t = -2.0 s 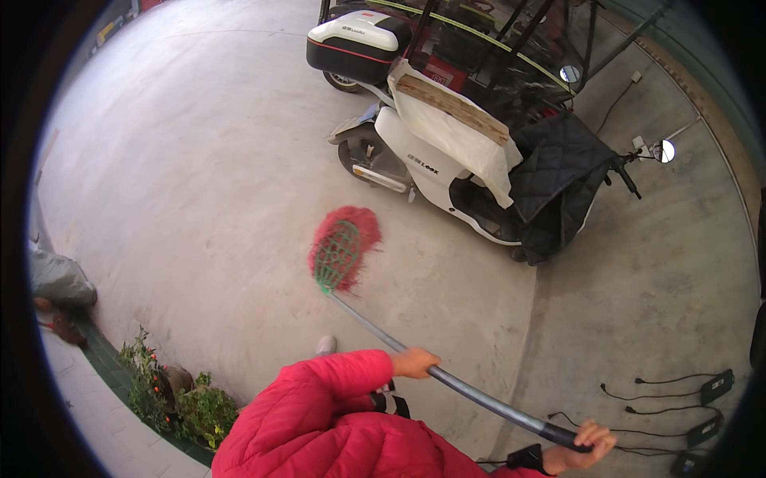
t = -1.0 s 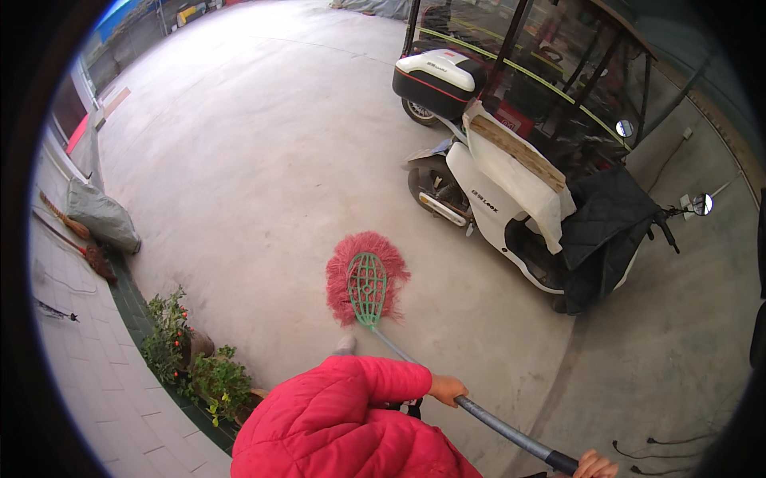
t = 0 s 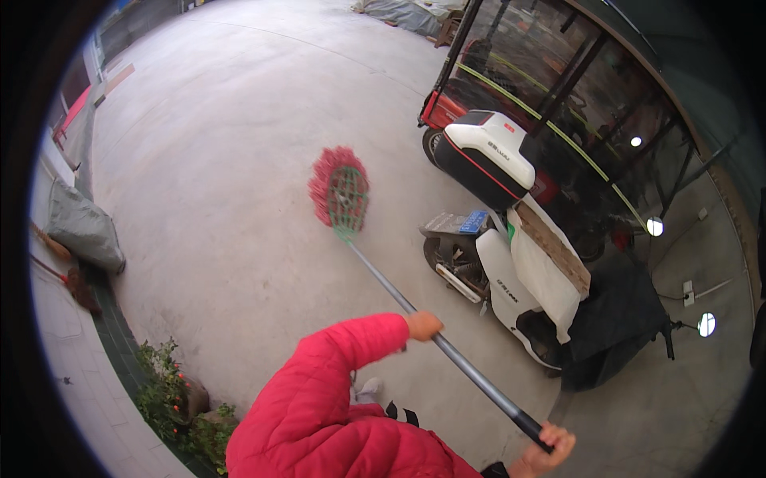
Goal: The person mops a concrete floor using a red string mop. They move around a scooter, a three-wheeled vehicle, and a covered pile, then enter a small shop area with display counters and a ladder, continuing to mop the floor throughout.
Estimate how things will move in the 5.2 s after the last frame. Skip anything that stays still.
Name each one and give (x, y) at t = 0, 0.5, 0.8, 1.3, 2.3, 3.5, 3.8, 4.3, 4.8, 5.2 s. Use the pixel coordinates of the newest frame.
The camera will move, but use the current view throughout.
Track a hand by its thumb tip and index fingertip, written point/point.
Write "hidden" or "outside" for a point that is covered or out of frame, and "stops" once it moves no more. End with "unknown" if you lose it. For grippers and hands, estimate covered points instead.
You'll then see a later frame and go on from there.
red string mop with grey handle: (383, 281) (410, 309) (361, 274) (313, 170) (366, 158) (379, 119) (346, 97) (302, 78) (312, 100) (303, 85)
left hand: (429, 338)/(432, 333) (454, 354)/(455, 350) (405, 312)/(404, 309) (356, 225)/(356, 221) (394, 212)/(394, 209) (408, 177)/(415, 174) (377, 147)/(379, 144) (330, 118)/(328, 114) (353, 141)/(349, 140) (342, 115)/(341, 114)
right hand: (566, 439)/(557, 444) (612, 398)/(601, 399) (556, 322)/(549, 329) (485, 216)/(480, 227) (509, 170)/(508, 175) (426, 72)/(426, 78) (404, 61)/(409, 65) (388, 40)/(392, 46) (415, 29)/(413, 38) (391, 26)/(389, 33)

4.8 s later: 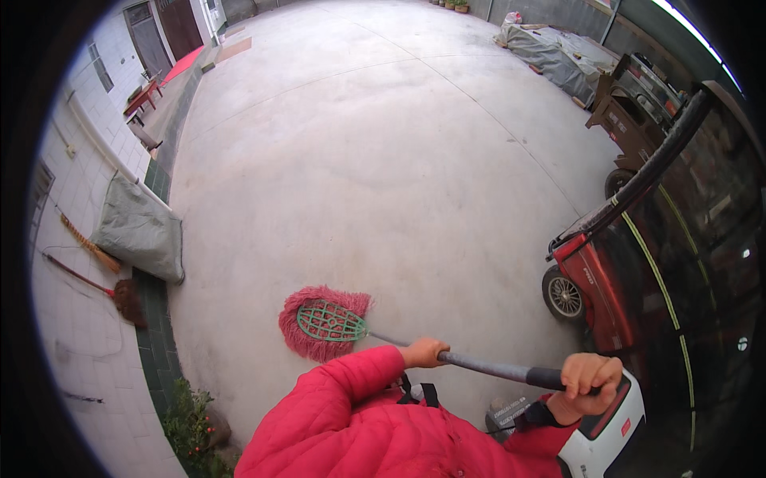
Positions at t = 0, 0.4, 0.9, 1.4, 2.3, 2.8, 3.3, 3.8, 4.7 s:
red string mop with grey handle: (390, 341) (399, 241) (402, 161) (449, 212) (478, 156) (510, 221) (465, 161) (472, 132) (543, 158)
left hand: (445, 361)/(442, 355) (450, 285)/(449, 282) (437, 210)/(436, 206) (502, 259)/(498, 256) (504, 219)/(504, 218) (525, 310)/(527, 311) (483, 214)/(485, 216) (496, 188)/(498, 190) (551, 220)/(552, 218)
right hand: (613, 386)/(598, 383) (582, 276)/(570, 290) (556, 199)/(548, 213) (649, 193)/(634, 203) (623, 219)/(614, 229) (663, 346)/(646, 351) (582, 185)/(578, 187) (600, 170)/(595, 175) (631, 174)/(629, 177)

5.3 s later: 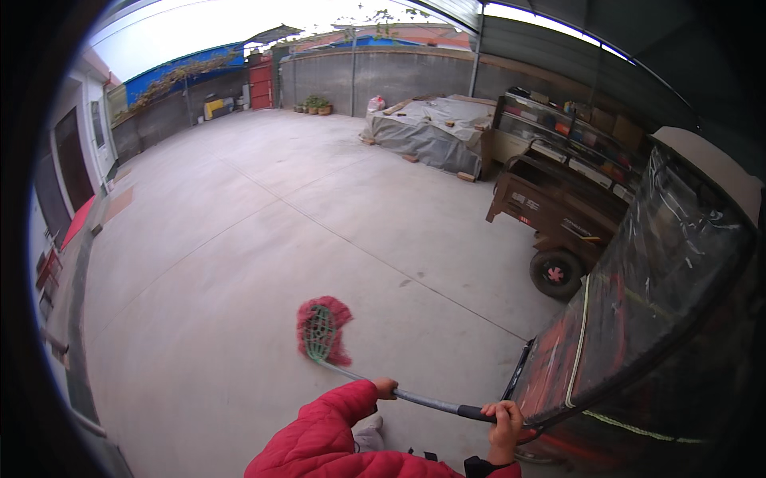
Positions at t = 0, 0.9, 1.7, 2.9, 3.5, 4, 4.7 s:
red string mop with grey handle: (357, 376) (484, 338) (432, 258) (523, 237) (528, 212) (564, 222) (588, 240)
left hand: (396, 399)/(393, 393) (503, 404)/(508, 403) (446, 306)/(447, 304) (526, 292)/(528, 289) (538, 258)/(540, 258) (562, 274)/(566, 275) (583, 282)/(585, 282)
right hand: (502, 407)/(499, 410) (589, 420)/(581, 426) (536, 264)/(533, 269) (599, 230)/(598, 235) (595, 184)/(594, 195) (576, 178)/(577, 186) (580, 210)/(582, 209)

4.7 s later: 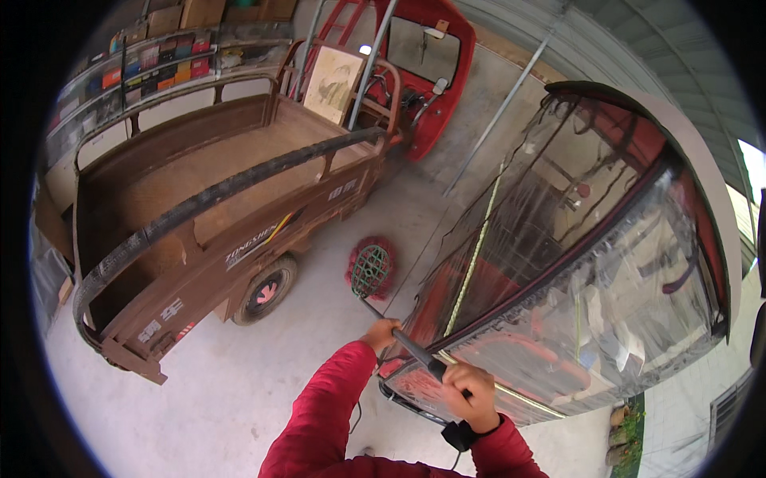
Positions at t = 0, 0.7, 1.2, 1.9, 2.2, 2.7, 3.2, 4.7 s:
red string mop with grey handle: (377, 314) (327, 409) (353, 469) outside hidden outside (175, 450) hidden
left hand: (397, 333)/(397, 331) (392, 406)/(392, 399) (403, 445)/(397, 440) outside outside (269, 468)/(266, 464) (248, 423)/(244, 418) (121, 384)/(118, 375)
right hand: (442, 385)/(458, 390) (564, 416)/(564, 413) (586, 416)/(576, 424) outside outside outside outside unknown

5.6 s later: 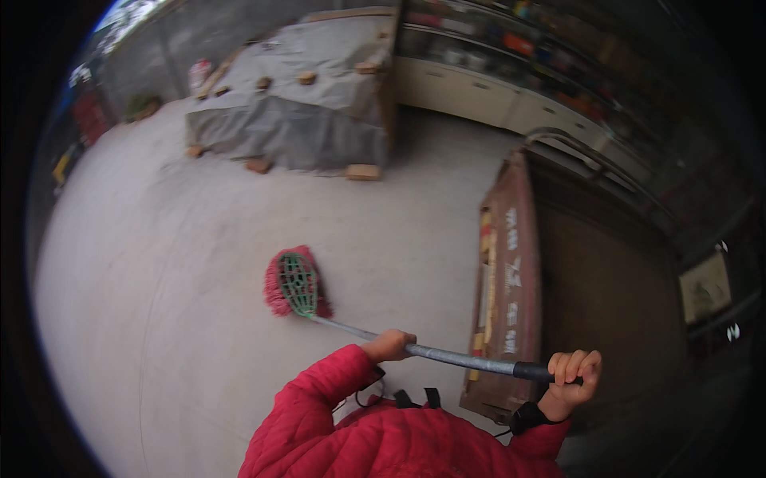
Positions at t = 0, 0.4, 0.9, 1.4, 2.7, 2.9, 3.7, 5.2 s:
red string mop with grey handle: (354, 331) (446, 284) (486, 264) (413, 215) (476, 140) (467, 129) (497, 104) (537, 110)
left hand: (413, 354)/(410, 349) (482, 350)/(484, 345) (487, 317)/(489, 312) (428, 265)/(427, 260) (479, 196)/(480, 192) (474, 182)/(474, 178) (493, 153)/(496, 152) (525, 149)/(528, 150)
right hand: (592, 366)/(582, 374) (640, 441)/(632, 436) (622, 342)/(615, 345) (557, 236)/(555, 242) (549, 133)/(552, 141) (541, 124)/(544, 129) (504, 68)/(509, 72) (537, 67)/(536, 74)

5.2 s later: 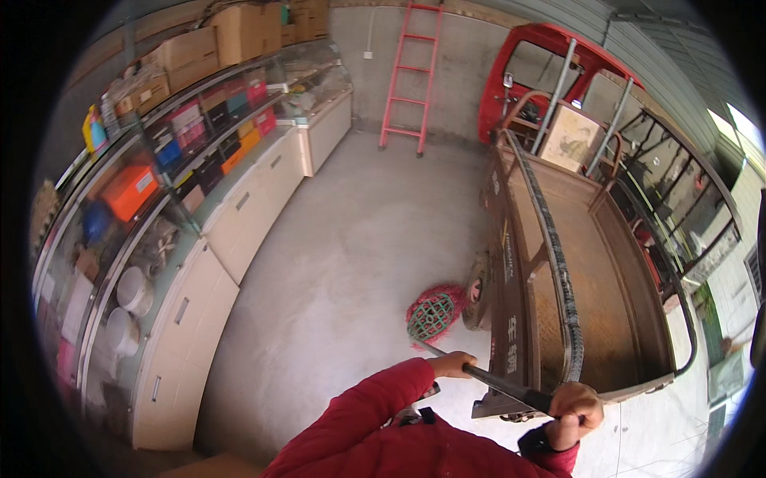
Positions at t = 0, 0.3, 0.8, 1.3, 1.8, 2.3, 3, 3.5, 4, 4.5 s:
red string mop with grey handle: (436, 350) (447, 319) (395, 274) (413, 232) (441, 212) (407, 187) (447, 172) (448, 160) (420, 152) (452, 138)
left hand: (470, 378)/(467, 370) (456, 354)/(454, 349) (419, 313)/(417, 310) (460, 286)/(458, 282) (471, 257)/(469, 255) (433, 226)/(432, 225) (479, 216)/(480, 213) (472, 195)/(469, 194) (446, 183)/(447, 182) (479, 171)/(477, 170)
right hand: (569, 416)/(570, 417) (568, 358)/(571, 358) (547, 278)/(542, 292) (520, 232)/(525, 246) (528, 192)/(532, 199) (509, 169)/(507, 179) (502, 138)/(502, 147) (500, 133)/(503, 140) (505, 126)/(505, 133) (493, 110)/(494, 117)

